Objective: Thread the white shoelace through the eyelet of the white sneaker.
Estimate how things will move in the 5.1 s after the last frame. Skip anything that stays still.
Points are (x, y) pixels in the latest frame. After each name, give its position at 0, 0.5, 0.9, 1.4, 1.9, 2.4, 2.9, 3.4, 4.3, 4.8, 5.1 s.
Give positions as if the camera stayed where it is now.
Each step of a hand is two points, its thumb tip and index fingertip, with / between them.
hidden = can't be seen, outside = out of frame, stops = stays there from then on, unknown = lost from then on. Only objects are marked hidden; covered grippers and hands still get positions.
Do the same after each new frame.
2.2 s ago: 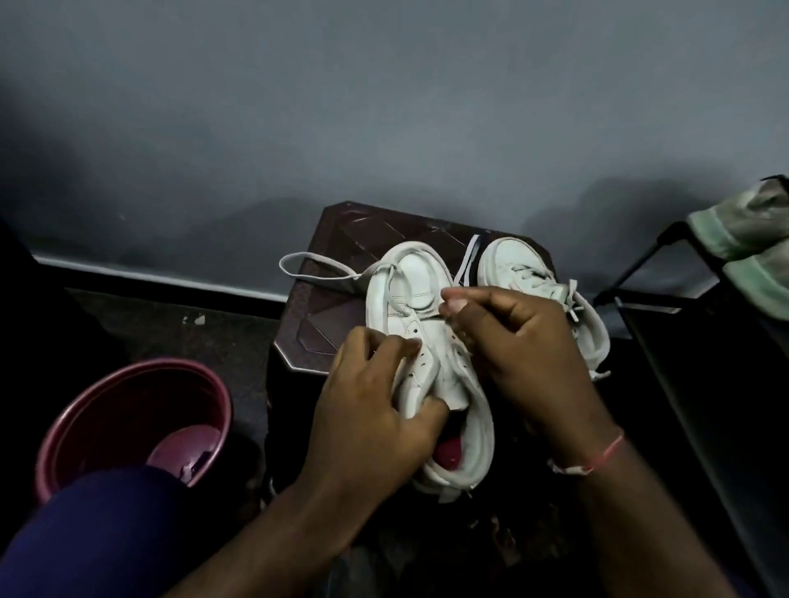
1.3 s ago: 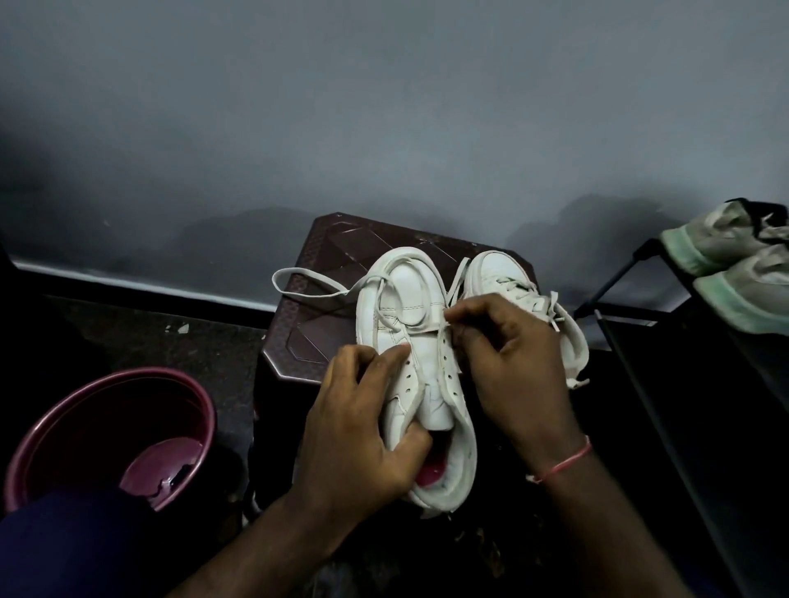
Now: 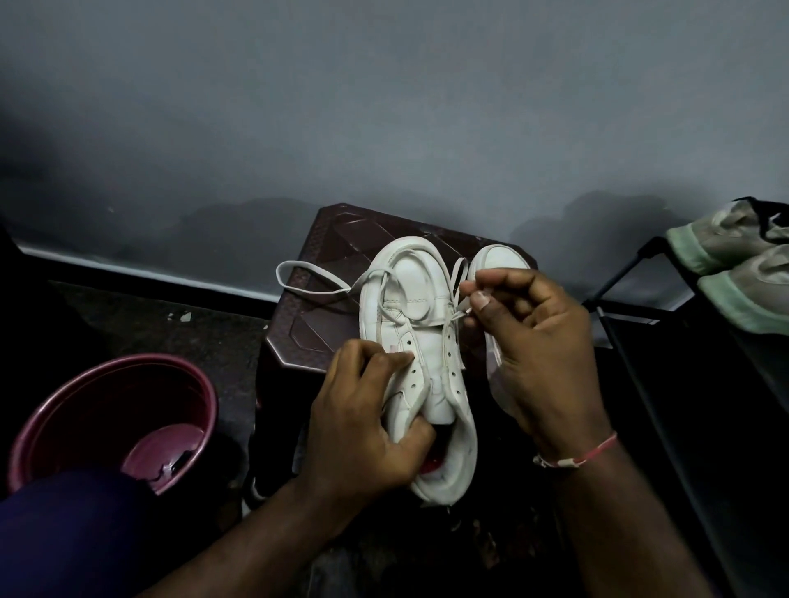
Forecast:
white sneaker: (422, 365) (414, 368) (414, 368) (414, 368) (413, 369) (421, 364) (418, 373) (432, 367) (414, 387) (432, 374) (425, 379)
white shoelace: (397, 306) (381, 302) (378, 298) (379, 299) (376, 299) (382, 303) (384, 299) (417, 311) (395, 322) (437, 308) (407, 314)
left hand: (421, 410)/(407, 355) (414, 410)/(406, 360) (413, 411)/(404, 365) (415, 401)/(401, 363) (412, 405)/(401, 366) (405, 393)/(404, 314) (402, 388)/(410, 311) (406, 394)/(405, 301) (417, 389)/(401, 282) (406, 389)/(397, 272) (407, 392)/(402, 293)
right hand: (469, 297)/(479, 277) (412, 325)/(408, 288) (403, 323)/(406, 284) (410, 313)/(420, 279) (407, 328)/(392, 291) (431, 336)/(420, 308) (413, 337)/(408, 335) (505, 250)/(512, 261) (414, 327)/(411, 335) (558, 230)/(550, 239) (417, 336)/(409, 339)

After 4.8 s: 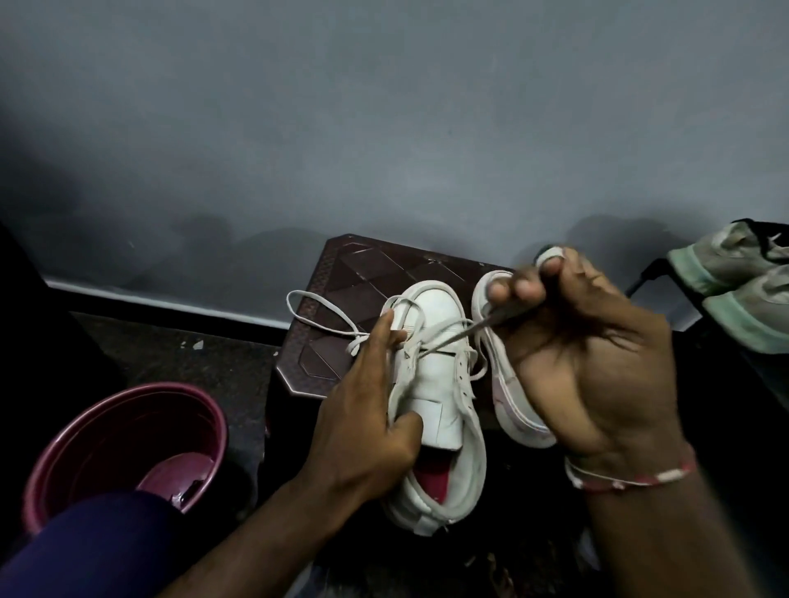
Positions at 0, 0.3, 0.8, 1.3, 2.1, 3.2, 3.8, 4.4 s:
white shoelace: (438, 338) (412, 341) (431, 337) (432, 340) (433, 345) (425, 333) (380, 341) (425, 329)
left hand: (412, 416)/(401, 302) (413, 419)/(406, 322) (408, 412)/(397, 316) (414, 410)/(405, 317) (420, 398)/(422, 319) (445, 378)/(436, 328) (348, 286)/(346, 263) (447, 327)/(435, 327)
right hand: (548, 263)/(540, 272) (422, 363)/(415, 366) (504, 277)/(483, 292) (477, 289)/(450, 314) (501, 283)/(496, 309) (438, 317)/(434, 306) (441, 351)/(442, 294) (462, 353)/(450, 342)

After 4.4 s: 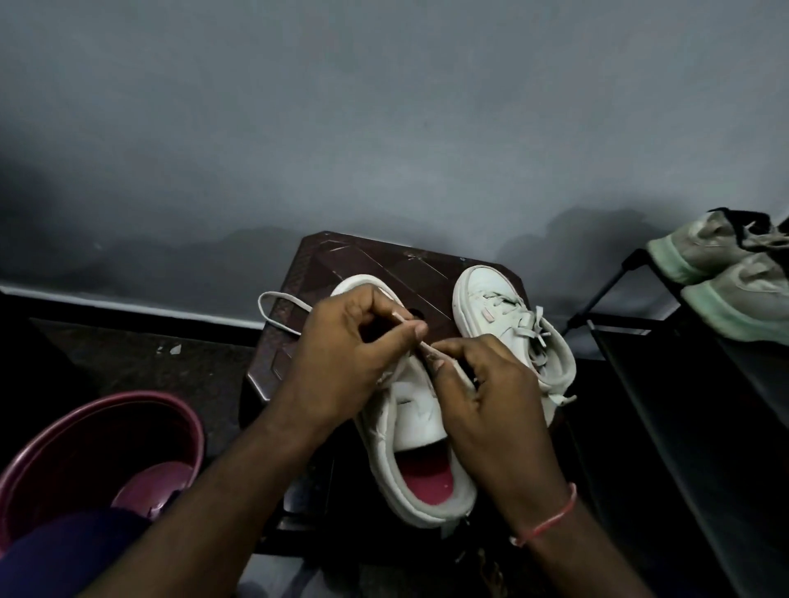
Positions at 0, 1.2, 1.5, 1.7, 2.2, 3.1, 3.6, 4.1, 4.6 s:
white sneaker: (407, 407) (385, 423) (383, 422) (371, 423) stops
white shoelace: (401, 330) (398, 360) (400, 358) (383, 351) (398, 359) (378, 363) (393, 366) (413, 356) (395, 358)
left hand: (423, 328)/(411, 328) (405, 363)/(405, 366) (402, 356)/(400, 365) (391, 347)/(395, 357) (398, 397)/(411, 345) (389, 389)/(404, 352) (387, 398)/(396, 311) (375, 400)/(392, 316) (375, 350)/(380, 315)
right hand: (440, 355)/(427, 343) (425, 363)/(413, 356) (423, 357)/(412, 355) (426, 349)/(400, 349) (498, 285)/(493, 294) (401, 352)/(393, 348) (434, 317)/(415, 331) (506, 275)/(515, 312) (469, 286)/(457, 336)

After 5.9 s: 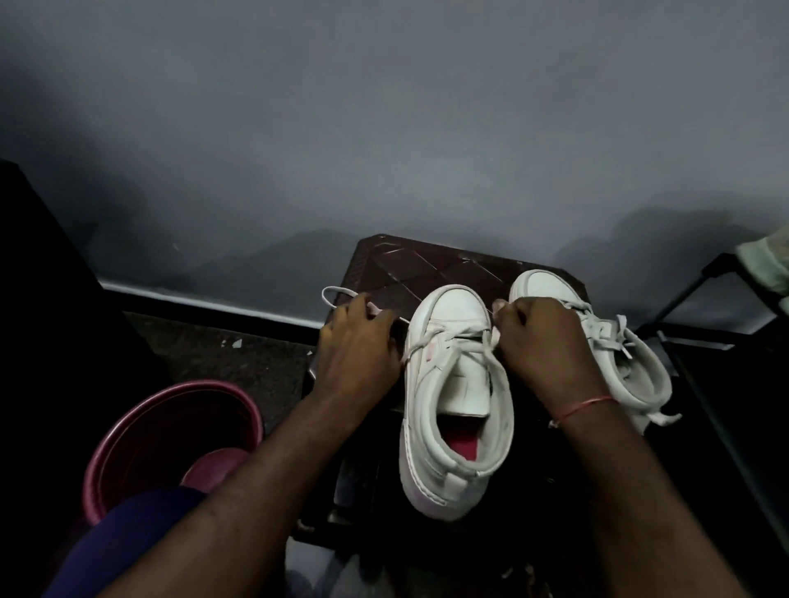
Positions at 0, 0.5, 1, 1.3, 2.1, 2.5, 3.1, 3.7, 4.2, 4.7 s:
white sneaker: (454, 397) (454, 397) (454, 397) (454, 397) (455, 405) (454, 413) (456, 416) (451, 418) (447, 426) (452, 421)
white shoelace: (446, 339) (421, 346) (419, 339) (467, 325) (448, 348) (460, 358) (459, 355) (473, 356) (472, 366) (448, 366)
left hand: (394, 334)/(394, 312) (360, 335)/(350, 303) (398, 289)/(400, 284) (470, 308)/(468, 293) (464, 377)/(464, 363) (463, 385)/(453, 366) (462, 391)/(459, 393) (470, 354)/(457, 361) (471, 361)/(460, 378) (467, 382)/(454, 360)
right hand: (497, 299)/(502, 335) (481, 327)/(476, 343) (486, 303)/(485, 271) (488, 302)/(468, 286) (479, 354)/(482, 340) (481, 358)/(479, 351) (468, 368)/(467, 366) (501, 351)/(498, 301) (471, 386)/(461, 333) (470, 364)/(447, 354)

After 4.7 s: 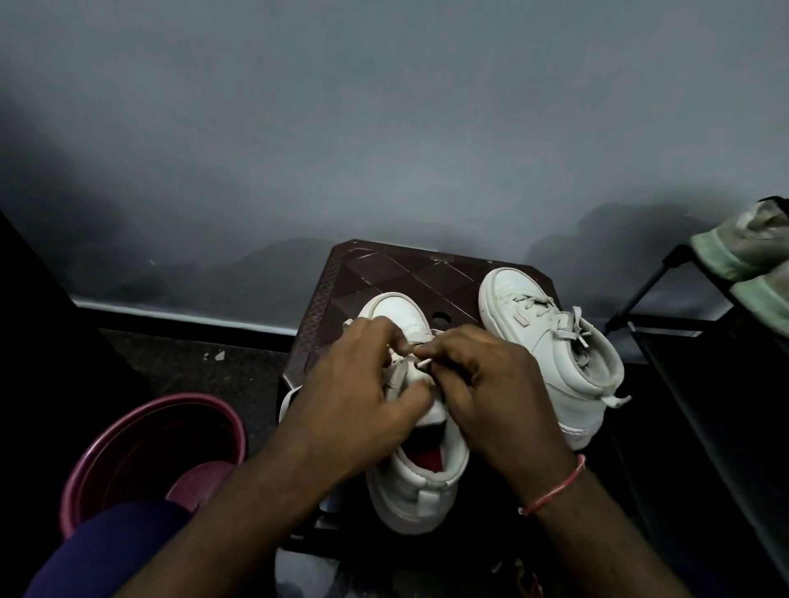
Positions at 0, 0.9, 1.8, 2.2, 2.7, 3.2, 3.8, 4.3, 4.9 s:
white sneaker: (411, 413) (411, 409) (408, 406) (400, 410) (397, 413) (398, 413) (402, 412) (407, 412) (417, 379)
white shoelace: (411, 363) (399, 337) (396, 337) (388, 344) (388, 345) (384, 344) (386, 343) (389, 349) (353, 306)
left hand: (428, 376)/(416, 356) (387, 351)/(385, 373) (384, 360)/(390, 361) (358, 364)/(384, 361) (355, 368)/(381, 360) (354, 366)/(380, 358) (378, 344)/(388, 355) (357, 334)/(360, 356) (297, 265)/(304, 283)
right hand: (431, 359)/(410, 351) (434, 351)/(448, 333) (440, 319)/(431, 321) (408, 357)/(382, 327) (401, 354)/(398, 333) (401, 352)/(406, 337) (391, 354)/(398, 333) (439, 367)/(420, 320) (457, 347)/(447, 305)

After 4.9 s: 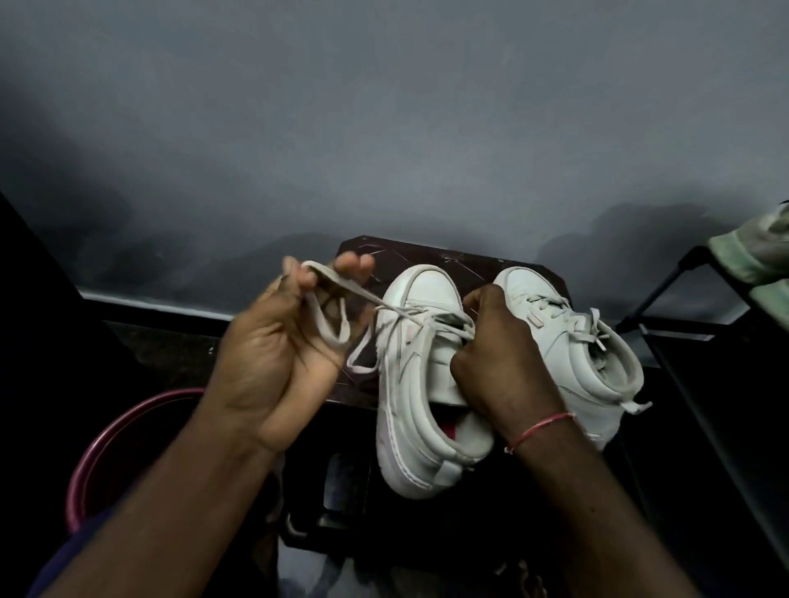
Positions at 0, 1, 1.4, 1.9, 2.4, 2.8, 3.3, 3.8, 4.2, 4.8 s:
white sneaker: (428, 380) (435, 401) (442, 397) (441, 405) (444, 408) (425, 394) (429, 395) (431, 397) (433, 400) (426, 391)
white shoelace: (367, 305) (418, 340) (356, 301) (429, 347) (432, 349) (426, 332) (424, 328) (410, 330) (418, 339) (419, 335)
left hand: (310, 261)/(318, 280) (412, 343)/(407, 354) (287, 249)/(301, 264) (419, 350)/(409, 353) (432, 354)/(408, 371) (407, 314)/(384, 348) (418, 322)/(422, 314) (372, 292)/(376, 303) (413, 349)/(392, 368) (375, 306)/(386, 323)
right hand: (470, 348)/(460, 305) (476, 348)/(465, 307) (490, 354)/(482, 320) (469, 354)/(462, 344) (466, 359)/(464, 366) (465, 341)/(464, 352) (454, 338)/(460, 350) (469, 324)/(466, 341) (472, 325)/(464, 337) (483, 323)/(471, 340)

